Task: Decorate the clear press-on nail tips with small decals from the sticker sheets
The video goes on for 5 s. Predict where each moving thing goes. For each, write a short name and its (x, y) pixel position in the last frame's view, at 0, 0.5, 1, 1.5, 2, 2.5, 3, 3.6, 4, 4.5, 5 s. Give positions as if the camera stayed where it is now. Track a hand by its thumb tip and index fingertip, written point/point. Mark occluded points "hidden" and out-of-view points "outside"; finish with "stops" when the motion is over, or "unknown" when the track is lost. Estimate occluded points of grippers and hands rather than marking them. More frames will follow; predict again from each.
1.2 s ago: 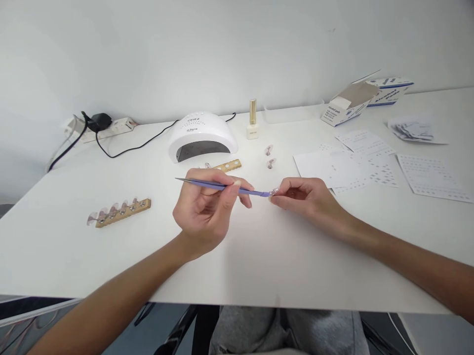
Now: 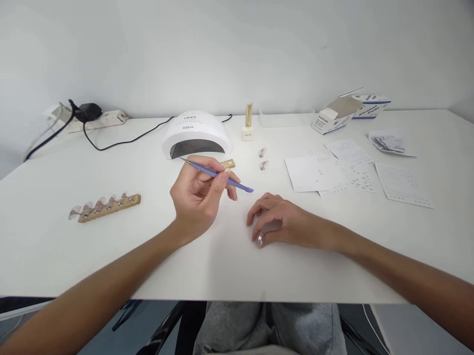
purple tweezers with silicone end: (217, 176) (215, 177) (222, 188) (228, 183) (239, 198) (239, 199) (239, 200) stops
white decal sticker sheet: (303, 174) (303, 174) (302, 176) (289, 166) (262, 194) (260, 198) (258, 198) (259, 198) (259, 200) (259, 196) (259, 195)
left hand: (229, 175)/(223, 171) (227, 177)/(223, 169) (230, 178)/(236, 166) (237, 181)/(245, 180) (248, 196)/(246, 199) (248, 198)/(245, 202) (248, 198)/(244, 203) (249, 199)/(244, 205) (250, 199)/(247, 206) (253, 196)/(252, 200) (256, 198)/(254, 200)
right hand: (257, 247)/(257, 246) (298, 165)/(290, 168) (300, 178)/(315, 157) (300, 165)/(288, 161) (272, 192)/(258, 191) (270, 192)/(256, 193) (269, 194)/(255, 197) (270, 195)/(256, 198) (270, 197)/(256, 198) (271, 192)/(259, 199) (271, 191)/(274, 206)

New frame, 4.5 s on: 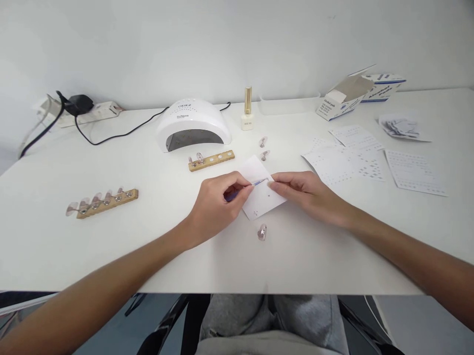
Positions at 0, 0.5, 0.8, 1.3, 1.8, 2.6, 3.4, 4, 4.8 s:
purple tweezers with silicone end: (237, 193) (237, 196) (229, 179) (227, 180) (230, 183) (236, 194) (235, 196) (235, 196) (228, 197)
clear nail tip on metal stand: (262, 232) (262, 232) (262, 232) (261, 234) (275, 202) (276, 192) (275, 193) stops
white decal sticker sheet: (259, 188) (259, 187) (250, 199) stops
left hand: (252, 188)/(252, 193) (256, 190)/(254, 192) (242, 174)/(243, 179) (241, 172)/(243, 176) (246, 176)/(247, 181) (256, 196)/(255, 195) (257, 196)/(256, 198) (257, 195)/(255, 198) (254, 196)/(250, 201)
right hand: (272, 183)/(260, 191) (272, 182)/(275, 198) (284, 173)/(281, 167) (264, 247)/(260, 237) (271, 207)/(270, 205) (276, 199)/(277, 195) (277, 200)/(275, 196) (275, 201)/(275, 196) (271, 199)/(280, 198)

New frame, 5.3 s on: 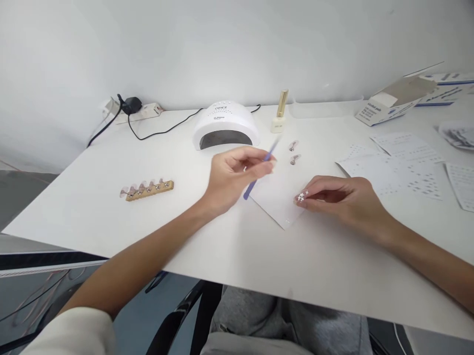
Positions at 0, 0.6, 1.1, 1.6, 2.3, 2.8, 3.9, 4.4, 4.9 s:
purple tweezers with silicone end: (261, 169) (258, 167) (261, 173) (259, 171) (249, 159) (248, 160) (261, 191) (259, 185) (269, 192)
clear nail tip on metal stand: (301, 197) (299, 203) (300, 198) (299, 196) (304, 203) (289, 261) stops
white decal sticker sheet: (281, 199) (281, 199) (281, 199) (281, 199) (281, 199) (281, 199) (285, 207) (289, 199) (286, 182)
left hand: (273, 163)/(269, 160) (266, 159)/(260, 159) (270, 168)/(270, 168) (266, 169)/(266, 166) (262, 153)/(252, 155) (260, 153)/(253, 155) (273, 180)/(270, 173) (269, 169)/(275, 156) (281, 192)/(278, 199)
right hand: (299, 204)/(303, 201) (299, 210)/(307, 211) (298, 203)/(309, 206) (297, 203)/(308, 204) (301, 206)/(299, 198) (287, 271)/(287, 269) (310, 196)/(297, 178) (299, 194)/(300, 201) (306, 182)/(297, 186)

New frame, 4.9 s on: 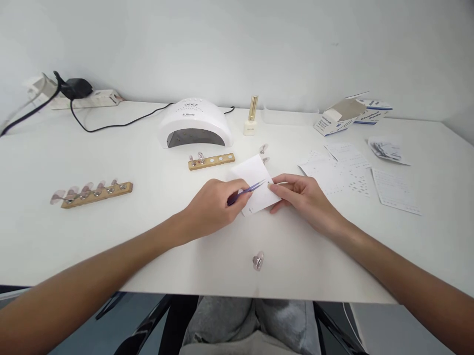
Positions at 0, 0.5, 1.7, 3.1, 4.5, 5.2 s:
purple tweezers with silicone end: (238, 194) (237, 200) (238, 201) (237, 200) (236, 186) (234, 181)
white decal sticker sheet: (254, 184) (254, 191) (253, 194) (253, 195) (261, 184) (259, 192)
left hand: (250, 194)/(247, 201) (247, 198)/(246, 202) (248, 198)/(247, 203) (250, 197)/(248, 204) (249, 186)/(245, 195) (245, 180)/(243, 188)
right hand: (272, 185)/(265, 188) (271, 189)/(258, 184) (270, 189)/(259, 186) (270, 190)/(257, 185) (276, 184)/(272, 184) (263, 278)/(257, 258)

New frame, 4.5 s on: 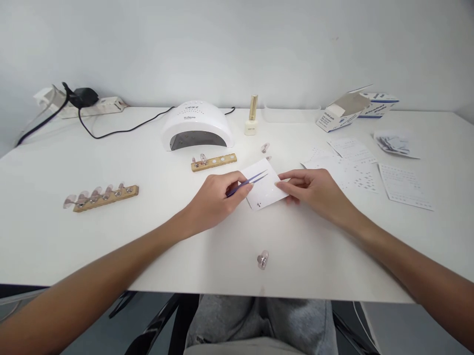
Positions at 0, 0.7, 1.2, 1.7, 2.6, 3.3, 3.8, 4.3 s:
clear nail tip on metal stand: (263, 259) (263, 259) (263, 257) (281, 193) (274, 189) (275, 184) (277, 188) (277, 188)
right hand: (279, 183)/(275, 182) (268, 277)/(261, 257) (262, 268)/(263, 263) (276, 197)/(273, 193) (276, 195)/(274, 189) (276, 190)/(273, 189) (276, 193)/(269, 189) (277, 195)/(270, 190)

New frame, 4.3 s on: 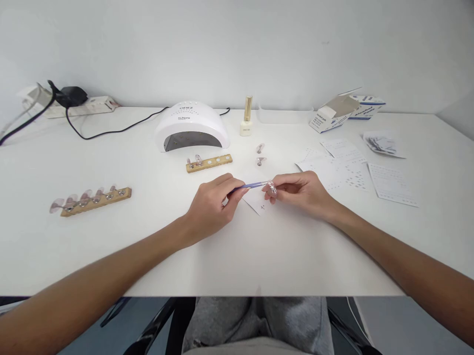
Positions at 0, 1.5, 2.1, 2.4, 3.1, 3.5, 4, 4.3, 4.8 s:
purple tweezers with silicone end: (233, 189) (228, 192) (228, 183) (220, 146) (224, 172) (226, 174) (227, 176) (222, 173) (217, 170)
clear nail tip on metal stand: (273, 188) (269, 188) (271, 188) (274, 186) (270, 198) (271, 201) (273, 202) (273, 200) (271, 196)
left hand: (244, 190)/(246, 193) (236, 189)/(244, 187) (238, 183)/(242, 176) (224, 155)/(224, 157) (235, 170)/(226, 169) (239, 176)/(228, 174) (238, 178)/(228, 174) (238, 176)/(225, 174) (233, 171)/(223, 169)
right hand: (272, 195)/(265, 190) (270, 196)/(266, 191) (270, 195)/(266, 192) (272, 194)/(267, 192) (268, 204)/(266, 203) (269, 207)/(266, 207) (271, 207)/(268, 206) (271, 206)/(268, 207) (270, 204)/(269, 203)

